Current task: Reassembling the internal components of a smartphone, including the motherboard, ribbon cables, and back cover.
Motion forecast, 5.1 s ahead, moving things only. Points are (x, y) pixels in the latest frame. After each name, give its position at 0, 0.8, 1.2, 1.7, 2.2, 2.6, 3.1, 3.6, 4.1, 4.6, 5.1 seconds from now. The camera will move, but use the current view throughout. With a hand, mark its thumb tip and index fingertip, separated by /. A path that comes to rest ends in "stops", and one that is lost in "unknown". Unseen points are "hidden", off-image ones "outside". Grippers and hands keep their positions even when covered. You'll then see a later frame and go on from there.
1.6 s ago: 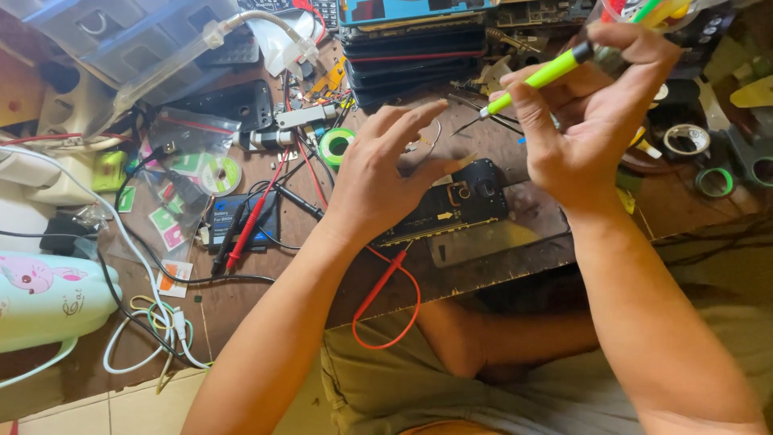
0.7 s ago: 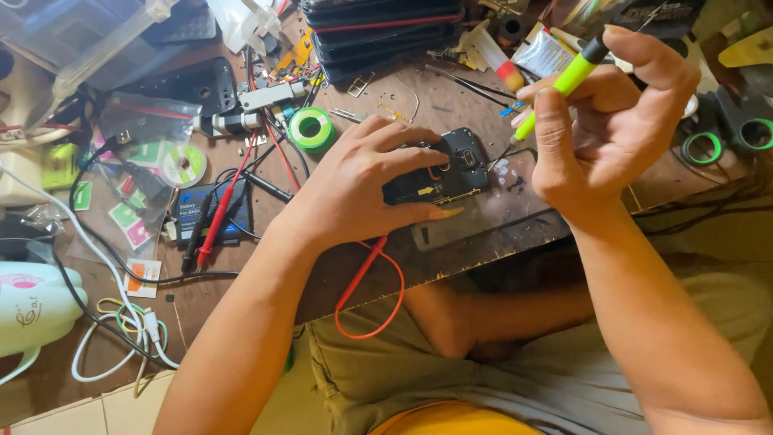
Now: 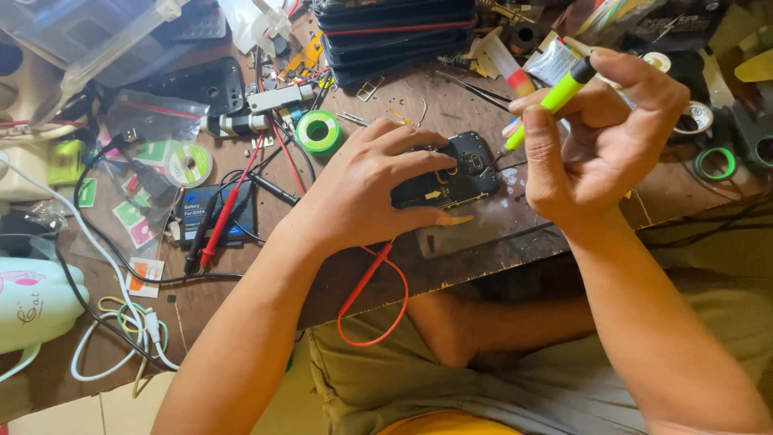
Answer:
neon green precision screwdriver: (548, 105) (524, 116) (512, 126) (517, 119) (511, 126) (511, 127) (514, 128) (501, 126) (525, 80) (482, 47) (450, 52)
right hand: (532, 111)/(605, 69) (505, 128)/(570, 88) (519, 131)/(564, 99) (500, 124)/(563, 88) (510, 128)/(563, 103) (499, 133)/(557, 101) (498, 136)/(558, 101) (495, 146)/(542, 104) (505, 97)/(562, 11) (483, 53)/(534, 10) (455, 61)/(498, 20)

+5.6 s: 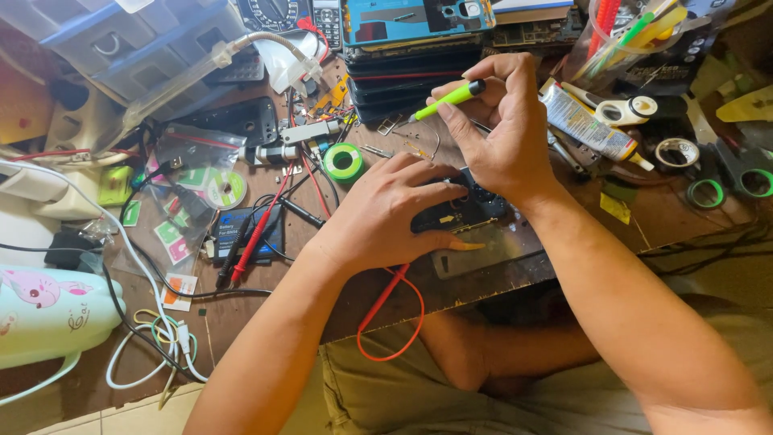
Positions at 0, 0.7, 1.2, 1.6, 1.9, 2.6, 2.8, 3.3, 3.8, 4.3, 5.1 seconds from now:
neon green precision screwdriver: (444, 101) (531, 88) (511, 101) (505, 106) (505, 107) (508, 110) (506, 110) (498, 114) (493, 113) (540, 101) (505, 126)
left hand: (459, 242)/(464, 193) (442, 175)/(432, 156) (438, 163)/(427, 154) (436, 162)/(427, 154) (433, 160)/(426, 156) (428, 162)/(426, 159) (428, 164)/(427, 159) (424, 166)/(427, 161) (426, 166)/(427, 163) (453, 193)/(443, 156) (457, 214)/(455, 190)
right hand: (443, 113)/(477, 78) (538, 87)/(585, 48) (523, 101)/(565, 63) (516, 106)/(555, 67) (514, 107)/(554, 68) (517, 112)/(560, 72) (514, 113)/(558, 72) (499, 118)/(544, 75) (474, 133)/(532, 80) (527, 108)/(581, 49) (499, 135)/(524, 82)

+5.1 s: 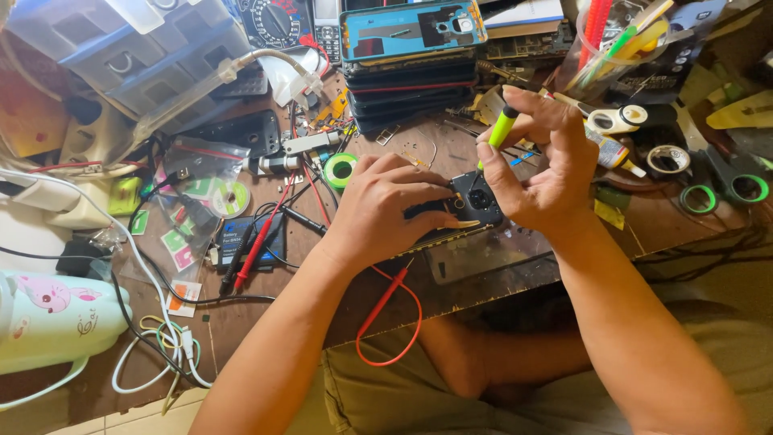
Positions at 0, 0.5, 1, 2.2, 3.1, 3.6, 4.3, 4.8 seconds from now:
neon green precision screwdriver: (496, 137) (500, 142) (495, 140) (489, 143) (491, 142) (521, 113) (463, 115) (472, 113)
left hand: (452, 221)/(451, 198) (453, 223)/(449, 198) (452, 221)/(448, 202) (450, 219)/(445, 196) (452, 219)/(446, 195) (447, 209)/(439, 186) (434, 189)/(415, 180) (422, 176)/(408, 168)
right hand: (492, 145)/(513, 96) (496, 142)/(534, 113) (492, 136)/(519, 110) (485, 142)/(519, 109) (478, 146)/(516, 112) (503, 124)/(570, 89) (449, 122)/(483, 93) (458, 120)/(494, 92)

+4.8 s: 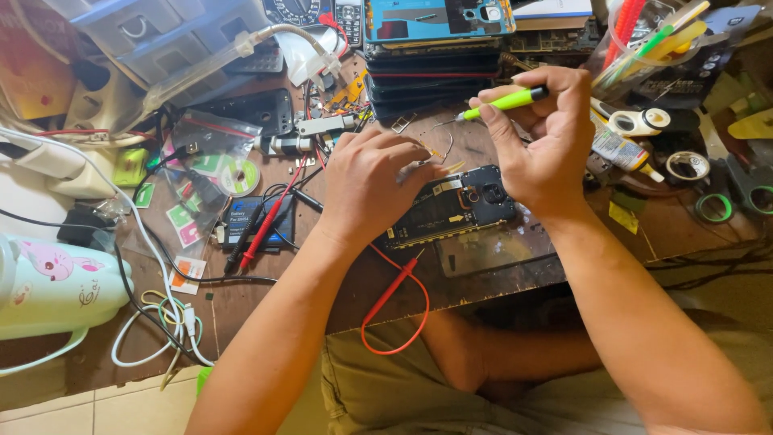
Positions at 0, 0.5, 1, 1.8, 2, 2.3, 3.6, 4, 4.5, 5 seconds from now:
neon green precision screwdriver: (499, 104) (503, 126) (497, 128) (502, 129) (500, 130) (499, 130) (505, 129) (504, 128) (557, 114) (565, 142)
left hand: (440, 167)/(426, 158) (430, 159)/(415, 144) (428, 161)/(417, 154) (424, 158)/(419, 152) (424, 158)/(418, 152) (423, 158)/(420, 154) (431, 164)/(431, 162) (438, 166)/(435, 163) (435, 163)/(440, 160) (426, 163)/(433, 157)
right hand: (483, 111)/(524, 82) (487, 134)/(538, 105) (480, 139)/(531, 104) (487, 137)/(537, 106) (484, 139)/(534, 107) (483, 139)/(531, 107) (482, 139)/(542, 98) (482, 141)/(553, 99) (540, 118)/(614, 86) (546, 147)/(611, 112)

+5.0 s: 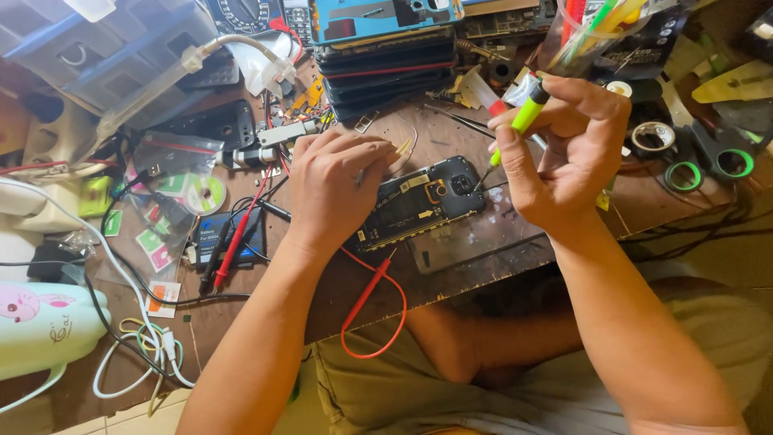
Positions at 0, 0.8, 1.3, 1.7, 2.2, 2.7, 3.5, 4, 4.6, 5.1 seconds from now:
neon green precision screwdriver: (518, 124) (493, 141) (490, 146) (489, 147) (487, 147) (495, 143) (490, 146) (497, 132) (496, 112) (480, 127)
left hand: (387, 158)/(394, 152) (392, 157)/(395, 153) (394, 158)/(397, 155) (397, 157)/(398, 155) (398, 157)/(400, 156) (398, 164)/(401, 162) (403, 169)/(405, 167) (404, 168)/(408, 166) (400, 157)/(397, 151) (399, 154)/(395, 150)
right hand: (502, 131)/(559, 90) (481, 150)/(532, 114) (490, 157)/(528, 118) (490, 148)/(527, 119) (488, 153)/(524, 123) (484, 157)/(535, 121) (479, 154)/(525, 122) (482, 147)/(527, 86) (486, 124)/(551, 81) (468, 138)/(535, 101)

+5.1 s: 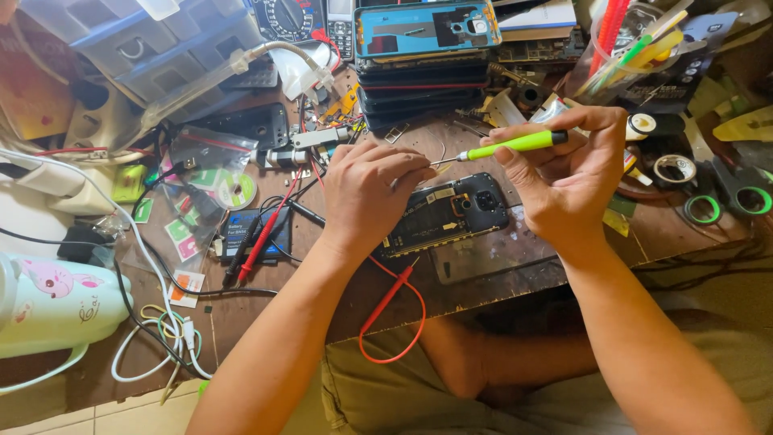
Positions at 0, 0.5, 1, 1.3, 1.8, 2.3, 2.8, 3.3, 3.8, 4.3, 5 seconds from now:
neon green precision screwdriver: (511, 146) (508, 147) (508, 147) (507, 148) (506, 148) (503, 152) (557, 131) (515, 162) (504, 171) (492, 184) (488, 187)
left hand: (429, 167)/(425, 163) (429, 167)/(425, 163) (431, 169)/(426, 164) (430, 167)/(426, 165) (431, 169)/(428, 167) (446, 184)/(439, 159) (448, 216)/(450, 193) (443, 210)/(447, 199) stops
right hand: (498, 157)/(566, 126) (498, 158)/(563, 129) (499, 156)/(562, 129) (496, 156)/(560, 128) (492, 160)/(558, 127) (488, 164)/(552, 127) (549, 132)/(614, 100) (508, 166)/(550, 122) (489, 176)/(534, 132) (495, 193)/(528, 164) (489, 189)/(520, 166)

